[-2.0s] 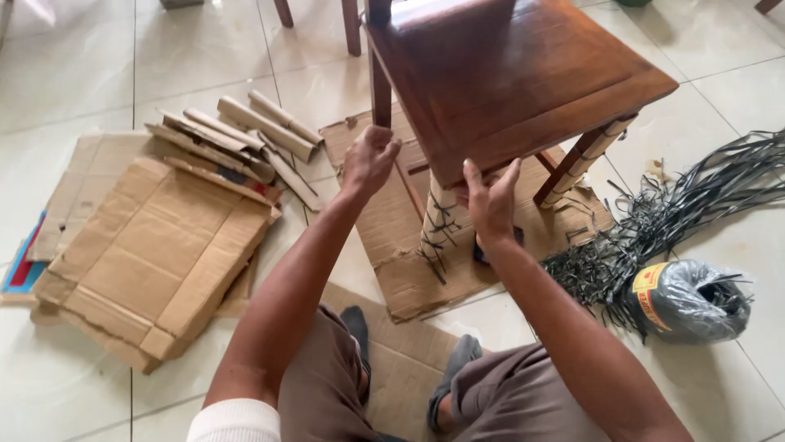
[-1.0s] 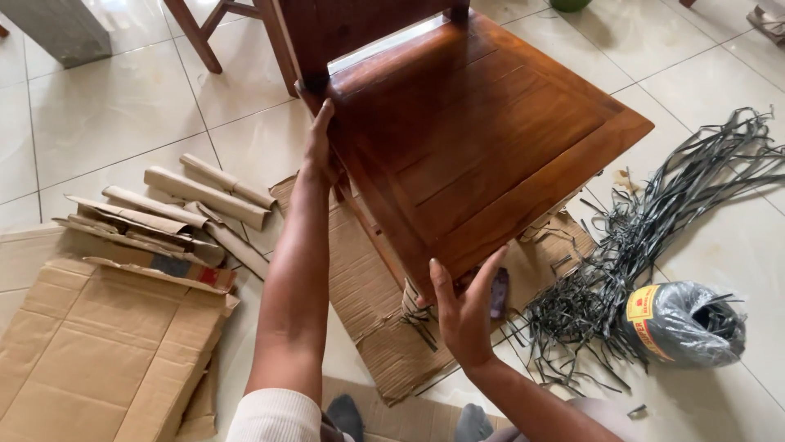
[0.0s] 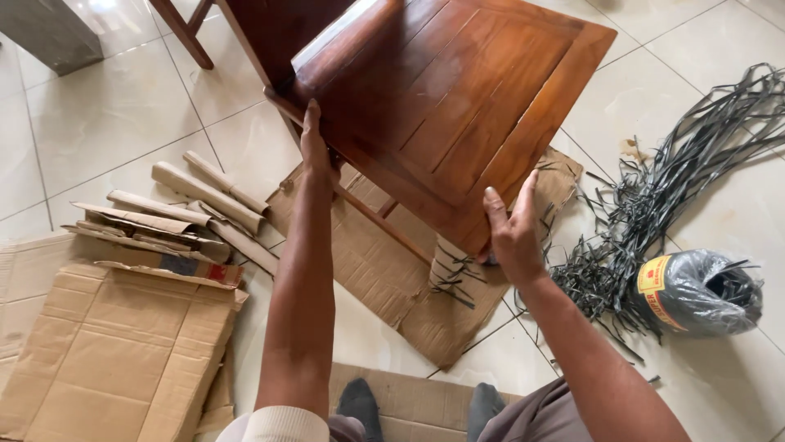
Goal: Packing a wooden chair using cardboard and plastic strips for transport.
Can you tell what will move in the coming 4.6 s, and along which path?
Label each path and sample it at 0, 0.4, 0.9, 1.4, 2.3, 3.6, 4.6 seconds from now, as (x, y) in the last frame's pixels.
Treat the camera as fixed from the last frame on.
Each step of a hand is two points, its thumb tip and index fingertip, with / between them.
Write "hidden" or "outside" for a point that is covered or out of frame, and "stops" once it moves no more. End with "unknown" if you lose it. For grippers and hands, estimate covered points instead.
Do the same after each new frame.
wooden chair: (429, 117) (409, 102) (408, 134) (419, 137) (441, 168) stops
folded cardboard strip: (245, 246) (245, 246) (245, 246) (245, 246) (245, 246) (275, 263) (304, 305)
flat cardboard mat: (411, 252) (406, 260) (421, 281) (425, 263) stops
left hand: (314, 103)/(330, 107) (320, 140)/(309, 162) (368, 203)/(374, 195) (383, 219)/(383, 207) (332, 310)/(330, 311) (319, 296)/(321, 301) (312, 330)/(308, 333)
right hand: (487, 191)/(538, 164) (532, 161)/(551, 140) (567, 145)/(564, 128) (584, 159)/(586, 156) (391, 373)/(374, 349) (386, 421)/(381, 368) (378, 411)/(379, 363)

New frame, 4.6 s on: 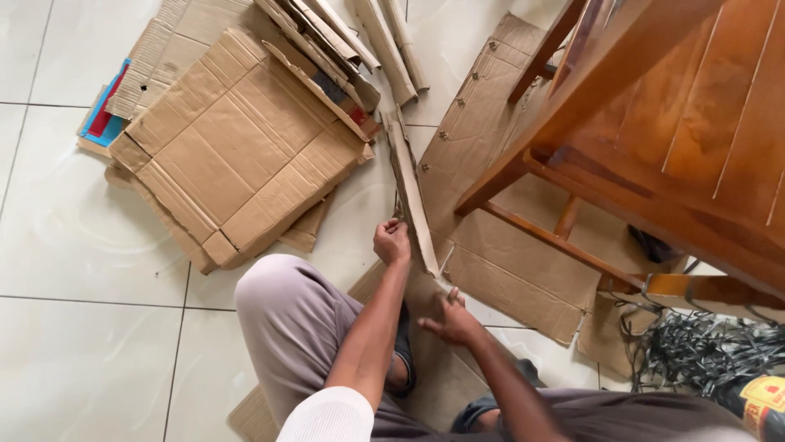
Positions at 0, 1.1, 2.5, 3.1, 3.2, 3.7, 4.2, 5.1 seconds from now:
folded cardboard strip: (412, 196) (455, 284) (533, 313) (587, 302) (579, 293) (569, 286) (554, 286) (576, 287)
left hand: (402, 222)/(395, 221) (450, 321)/(443, 315) (533, 305)/(529, 300) (525, 290)/(519, 287) (531, 292)/(533, 276) (519, 268)/(536, 242) (505, 255)/(510, 253) (548, 281)/(565, 253)
right hand: (422, 328)/(442, 289) (428, 351)/(430, 323) (579, 368)/(576, 336) (594, 321)/(606, 293) (590, 318)/(599, 290) (572, 303)/(594, 276) (573, 308)/(580, 289) (607, 340)/(616, 331)

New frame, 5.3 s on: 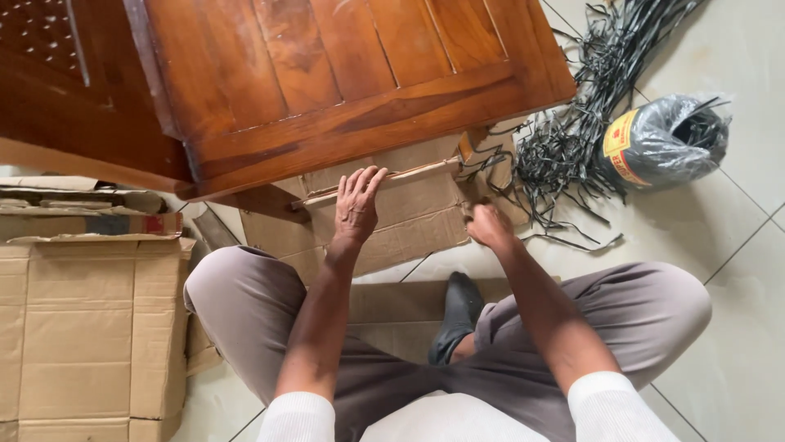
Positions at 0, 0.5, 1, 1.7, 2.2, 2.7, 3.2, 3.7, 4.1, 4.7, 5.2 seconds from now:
black plastic strip: hidden hidden (448, 198) (474, 220) (451, 239) (446, 242) (448, 220) (445, 199) (453, 231) stops
left hand: (370, 197)/(382, 169) (380, 198)/(392, 166) (399, 183)/(397, 174) (395, 179)/(397, 167) (397, 191)/(400, 156) (415, 188)/(416, 166) (443, 203)/(446, 195) (408, 187)/(403, 188) (416, 196)/(411, 193) (432, 219)/(431, 210) (434, 219)/(433, 211)
right hand: (471, 219)/(476, 214) (494, 219)/(490, 190) (466, 196)/(464, 195) (479, 218)/(476, 209) (477, 209)/(477, 215) (462, 230)/(456, 220) (455, 200)/(450, 203) (460, 204)/(460, 210) (478, 219)/(484, 221) (549, 174)/(551, 165) (484, 216)/(483, 213)

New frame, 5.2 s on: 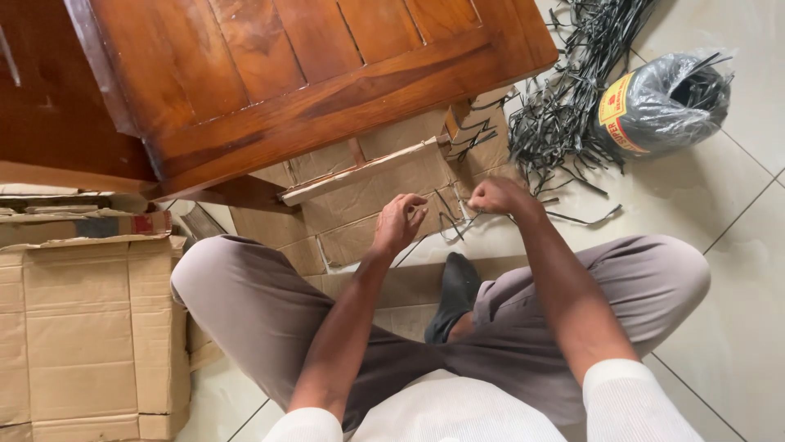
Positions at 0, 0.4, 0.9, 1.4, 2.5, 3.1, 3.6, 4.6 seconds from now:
folded cardboard strip: (361, 173) (361, 173) (361, 173) (356, 176) (353, 195) stops
black plastic strip: (481, 214) (433, 205) (426, 185) (438, 203) (415, 204) (419, 196) (418, 174) (413, 172)
left hand: (425, 211)/(424, 202) (428, 203)/(427, 198) (387, 179)/(385, 174) (391, 178)/(394, 147) (416, 186)/(407, 149) (413, 160)/(408, 158) stops
right hand: (478, 204)/(478, 201) (444, 203)/(441, 201) (447, 192)/(450, 200) (440, 217)/(449, 218) (424, 164)/(426, 177) (424, 161)/(430, 176) (422, 168)/(420, 183) (414, 143)/(421, 122)

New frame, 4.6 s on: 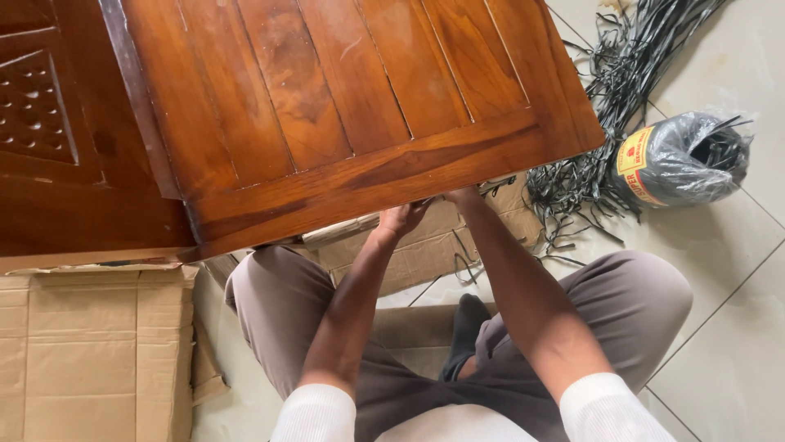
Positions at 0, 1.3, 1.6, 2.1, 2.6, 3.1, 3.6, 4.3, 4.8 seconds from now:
left hand: (436, 196)/(428, 188) (433, 197)/(423, 188) (439, 201)/(434, 193) (438, 201)/(436, 194) (441, 203)/(427, 191) (438, 200)/(433, 192) (439, 198)/(428, 188) (431, 194)/(431, 189) (416, 191)/(414, 189)
right hand: (431, 171)/(438, 151) (444, 222)/(439, 219) (443, 222)/(446, 216) (434, 218)/(438, 215) (445, 202)/(452, 201) (444, 203)/(448, 202) (449, 199)/(442, 203) (449, 197)/(446, 197) (449, 207)/(449, 212)

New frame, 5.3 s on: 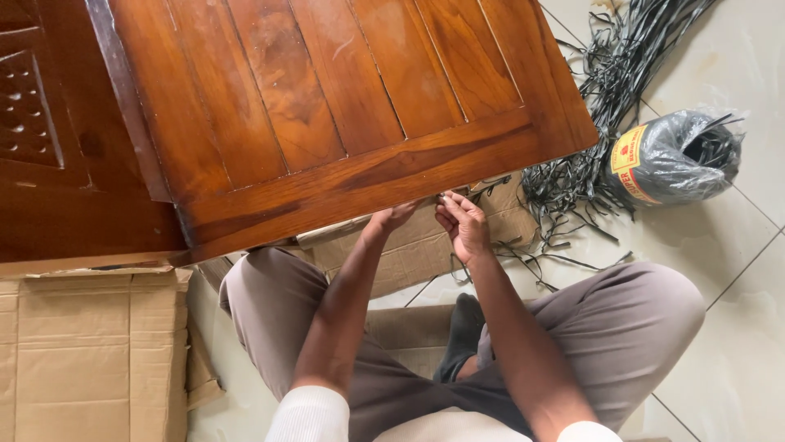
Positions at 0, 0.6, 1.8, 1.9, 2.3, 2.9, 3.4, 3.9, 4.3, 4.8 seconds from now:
left hand: (425, 192)/(424, 185) (424, 199)/(424, 193) (429, 195)/(422, 191) (428, 194)/(422, 192) (429, 195)/(425, 193) (425, 195)/(420, 194) (425, 199)/(420, 193) (421, 196)/(418, 187) (426, 234)/(429, 218) (427, 266)/(427, 256)
right hand: (450, 200)/(445, 195) (440, 195)/(437, 199) (436, 198)/(441, 200) (437, 201)/(438, 203) (438, 201)/(438, 202) (440, 206)/(438, 206) (438, 220)/(440, 224) (440, 237)/(440, 239) (439, 259)/(441, 253) (466, 253)/(475, 234)

